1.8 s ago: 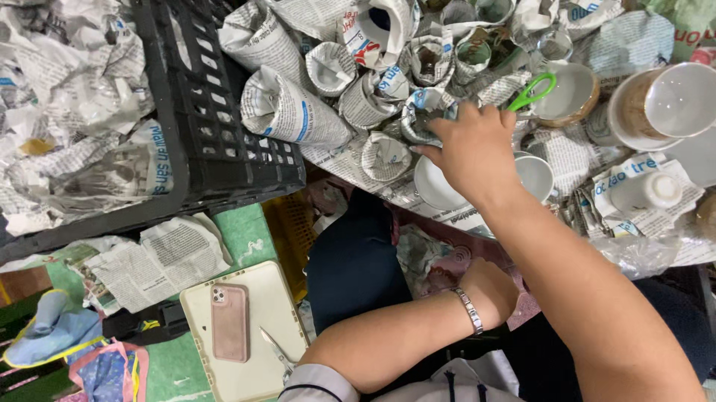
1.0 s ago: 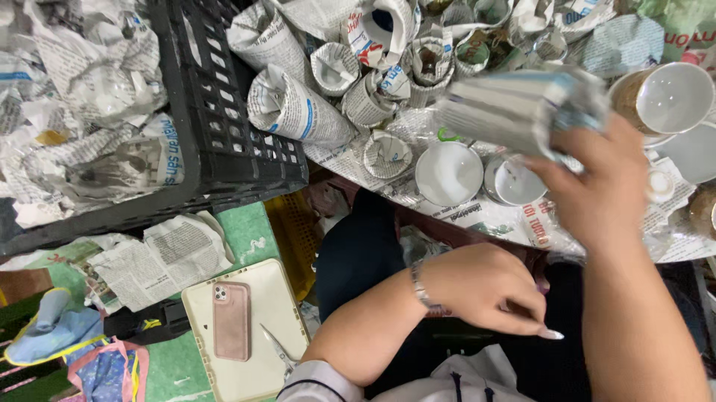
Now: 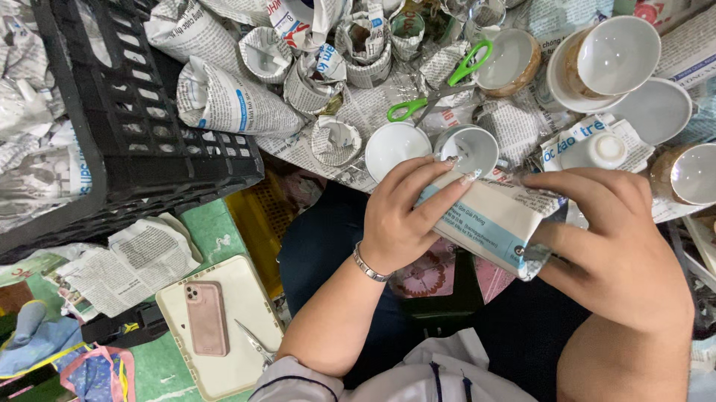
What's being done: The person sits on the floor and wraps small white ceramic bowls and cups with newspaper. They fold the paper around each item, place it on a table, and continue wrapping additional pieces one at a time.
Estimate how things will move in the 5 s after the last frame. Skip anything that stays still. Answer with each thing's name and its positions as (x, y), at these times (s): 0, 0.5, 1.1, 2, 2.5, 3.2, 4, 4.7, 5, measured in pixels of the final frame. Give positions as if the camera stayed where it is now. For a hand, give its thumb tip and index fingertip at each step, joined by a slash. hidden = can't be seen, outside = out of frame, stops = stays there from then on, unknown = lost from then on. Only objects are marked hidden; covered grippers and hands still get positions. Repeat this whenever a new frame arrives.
newspaper-wrapped tall cup: (489, 221) (484, 210) (474, 204) (510, 179) (538, 151) (560, 105) (524, 88) (526, 96) (524, 87)
left hand: (453, 212)/(467, 180) (450, 200)/(471, 176) (442, 209)/(451, 167) (482, 158)/(492, 150) (492, 137)/(512, 103) (523, 72)/(533, 49) (491, 80)/(490, 46) (494, 84)/(502, 63) (489, 86)/(500, 51)
right hand: (535, 263)/(537, 234) (530, 233)/(525, 201) (547, 265)/(546, 215) (555, 165)/(556, 118) (599, 164)/(609, 80) (648, 137)/(661, 72) (589, 106)/(637, 23) (552, 115)/(597, 28) (594, 99)/(640, 37)

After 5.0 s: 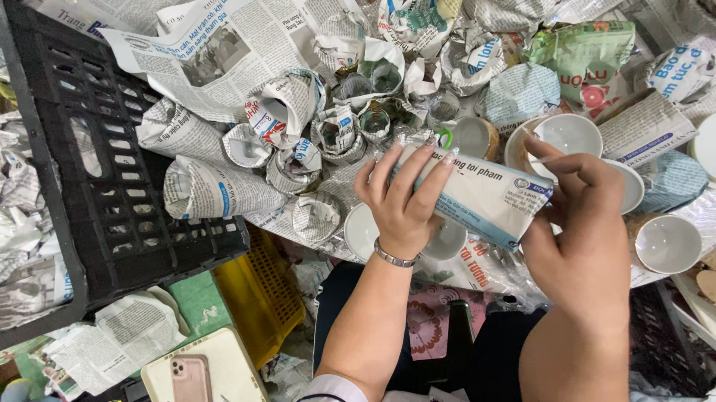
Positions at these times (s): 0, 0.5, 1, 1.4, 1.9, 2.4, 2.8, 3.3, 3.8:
newspaper-wrapped tall cup: (474, 194) (480, 197) (499, 205) (504, 204) (503, 196) (494, 191) (492, 190) (498, 196) (490, 187)
left hand: (447, 183)/(449, 164) (451, 180)/(450, 163) (466, 182)/(469, 164) (466, 190)/(475, 160) (453, 184)/(457, 150) (455, 186)/(450, 146) (463, 190)/(449, 147) (469, 188)/(451, 149) (459, 182)/(443, 142)
right hand: (537, 209)/(566, 166) (519, 225)/(581, 149) (554, 205)/(568, 135) (575, 221)/(584, 140) (605, 208)/(626, 161) (543, 263)/(593, 217) (496, 264)/(541, 182) (520, 275)/(551, 215) (548, 246)/(562, 218)

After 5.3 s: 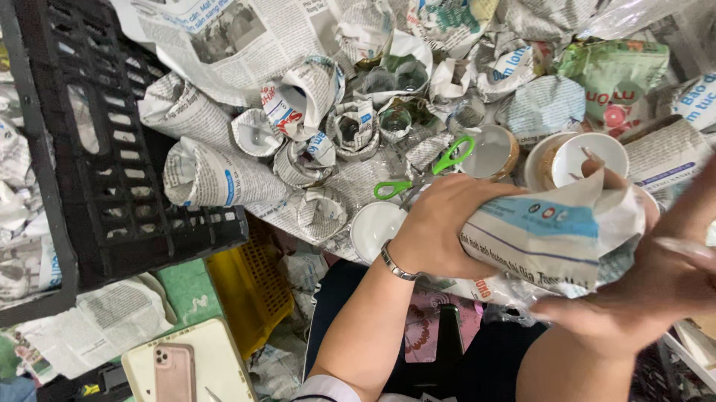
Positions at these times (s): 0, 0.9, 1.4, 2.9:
newspaper-wrapped tall cup: (537, 237) (517, 241) (518, 216) (525, 242)
left hand: (497, 264)/(516, 191) (477, 235)/(498, 185) (481, 217)/(487, 166) (495, 262)/(491, 184)
right hand: (518, 288)/(608, 208) (552, 309)/(581, 256) (602, 291)/(631, 259) (508, 266)/(531, 197)

